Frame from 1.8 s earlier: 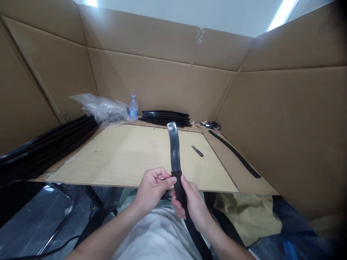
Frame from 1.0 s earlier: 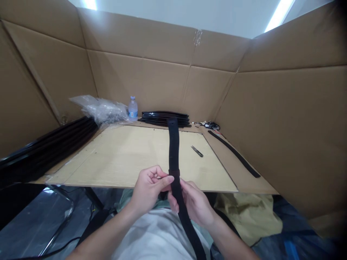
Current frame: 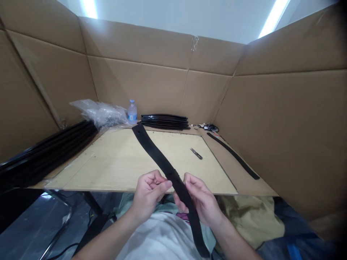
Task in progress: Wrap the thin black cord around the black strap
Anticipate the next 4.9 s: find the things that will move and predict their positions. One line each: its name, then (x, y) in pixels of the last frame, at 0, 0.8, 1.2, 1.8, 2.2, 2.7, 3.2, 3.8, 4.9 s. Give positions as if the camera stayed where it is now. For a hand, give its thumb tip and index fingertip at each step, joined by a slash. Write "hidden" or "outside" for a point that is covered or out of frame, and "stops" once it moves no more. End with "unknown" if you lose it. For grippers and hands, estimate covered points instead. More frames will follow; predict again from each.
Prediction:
thin black cord: (173, 178) (176, 187) (176, 185) (174, 182) (172, 178) (177, 185) (173, 178) stops
left hand: (169, 182)/(161, 187) (180, 198)/(166, 193) (176, 190)/(164, 191) (176, 190)/(166, 190) (173, 184)/(164, 189) (181, 197)/(168, 195) (173, 184)/(165, 187) (177, 186)/(170, 189) (176, 181)/(173, 183)
right hand: (185, 181)/(188, 190) (174, 213)/(181, 199) (178, 199)/(185, 199) (175, 198)/(177, 192) (183, 190)/(185, 192) (175, 211)/(179, 196) (179, 191)/(182, 192) (175, 193)/(178, 191) (181, 175)/(175, 191)

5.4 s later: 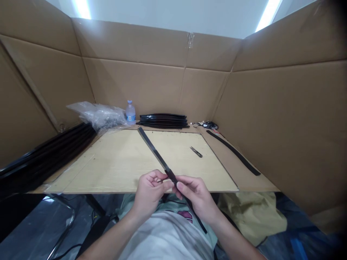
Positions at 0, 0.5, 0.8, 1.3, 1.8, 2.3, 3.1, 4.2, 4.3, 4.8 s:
curved black strap: (171, 176) (175, 183) (175, 183) (175, 183) (173, 183) (173, 183) (177, 184) (175, 183) (175, 183) (172, 180)
thin black cord: (171, 176) (175, 184) (175, 184) (174, 179) (171, 173) (171, 179) (176, 181) (175, 182) (174, 181) (170, 174)
left hand: (173, 183)/(164, 182) (178, 192)/(169, 193) (176, 190)/(169, 192) (173, 183)/(166, 188) (169, 175)/(162, 182) (174, 189)/(169, 183) (176, 185)/(167, 191) (178, 190)/(166, 190) (177, 189)/(166, 189) (170, 180)/(161, 186)
right hand: (179, 183)/(171, 183) (174, 203)/(182, 195) (182, 186)/(179, 193) (181, 179)/(174, 190) (178, 181)/(179, 187) (172, 198)/(174, 192) (182, 177)/(181, 191) (176, 195)/(183, 196) (179, 187)/(183, 195) (179, 183)/(180, 193)

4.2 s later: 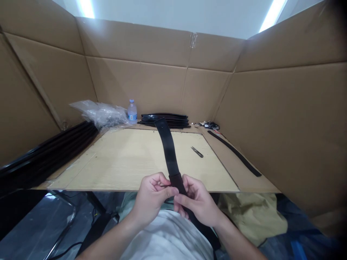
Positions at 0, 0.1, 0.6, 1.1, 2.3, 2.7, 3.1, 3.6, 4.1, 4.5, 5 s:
curved black strap: (177, 182) (176, 182) (174, 179) (173, 181) (176, 178) (172, 178) (177, 181) (175, 179) (175, 181) (178, 181) (174, 175)
thin black cord: (177, 181) (175, 180) (172, 174) (172, 178) (174, 175) (173, 182) (178, 185) (175, 179) (174, 180) (176, 180) (172, 173)
left hand: (179, 189)/(168, 189) (178, 188)/(167, 187) (172, 179)/(163, 185) (178, 188)/(170, 185) (173, 180)/(166, 189) (182, 194)/(168, 189) (179, 192)/(169, 193) (175, 183)/(165, 188) (178, 189)/(168, 189) (178, 185)/(170, 190) (174, 178)/(167, 186)
right hand: (177, 194)/(184, 195) (181, 186)/(184, 194) (180, 182)/(181, 192) (173, 199)/(174, 190) (184, 180)/(187, 191) (174, 203)/(175, 183) (176, 200)/(186, 194) (183, 182)/(183, 194) (174, 196)/(179, 190) (184, 181)/(188, 192) (182, 182)/(184, 190)

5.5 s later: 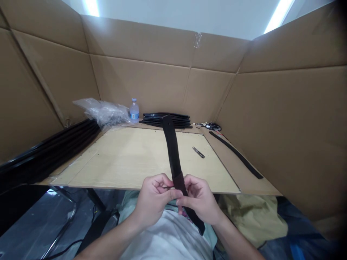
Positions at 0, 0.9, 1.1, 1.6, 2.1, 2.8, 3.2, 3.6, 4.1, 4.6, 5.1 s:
thin black cord: (179, 182) (173, 175) (174, 178) (179, 180) (178, 176) (179, 182) (177, 180) (175, 176) (177, 178) (178, 178) (173, 172)
left hand: (183, 194)/(172, 193) (178, 183)/(167, 183) (181, 191)/(172, 184) (180, 186)/(170, 188) (177, 180)/(170, 185) (184, 196)/(172, 190) (180, 191)/(168, 189) (175, 181)/(165, 184) (179, 188)/(170, 186) (180, 186)/(173, 186) (174, 177)/(166, 182)
right hand: (177, 203)/(182, 193) (181, 186)/(180, 186) (176, 192)/(174, 182) (185, 181)/(179, 192) (186, 176)/(177, 193) (175, 206)/(174, 190) (183, 189)/(177, 196) (182, 184)/(179, 189) (174, 195)/(173, 188) (183, 177)/(180, 192) (183, 177)/(182, 189)

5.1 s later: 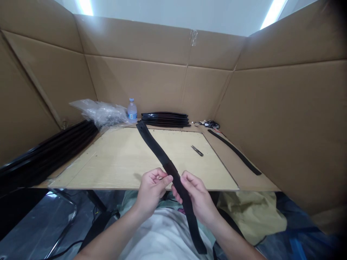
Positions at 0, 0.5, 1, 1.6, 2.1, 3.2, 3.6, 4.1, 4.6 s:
curved black strap: (175, 176) (170, 177) (174, 182) (173, 179) (171, 177) (161, 165) (163, 170) (159, 165) (159, 166)
thin black cord: (171, 171) (170, 177) (171, 176) (170, 172) (167, 168) (150, 155) (156, 158) (151, 157) (148, 154)
left hand: (172, 176)/(165, 182) (178, 192)/(174, 182) (177, 188)/(178, 182) (171, 178)/(173, 181) (171, 174)/(171, 178) (153, 159)/(150, 168) (157, 162)/(151, 171) (156, 161)/(151, 170) (151, 157)/(150, 168)
right hand: (181, 177)/(181, 188) (175, 203)/(175, 191) (173, 201)/(181, 190) (172, 191)/(182, 187) (173, 187)/(175, 181) (177, 177)/(173, 176) (174, 190)/(178, 185) (168, 186)/(168, 185) (172, 178)/(165, 175)

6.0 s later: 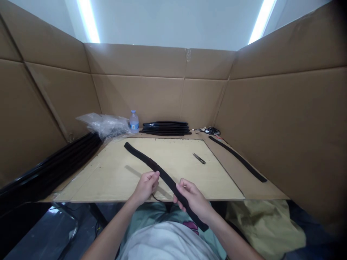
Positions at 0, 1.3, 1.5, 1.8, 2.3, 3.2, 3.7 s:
right hand: (177, 184)/(181, 192) (169, 197)/(172, 194) (173, 188)/(178, 191) (170, 198)/(170, 188) (170, 194)/(172, 192) (196, 202)/(188, 173) (232, 255)/(207, 190)

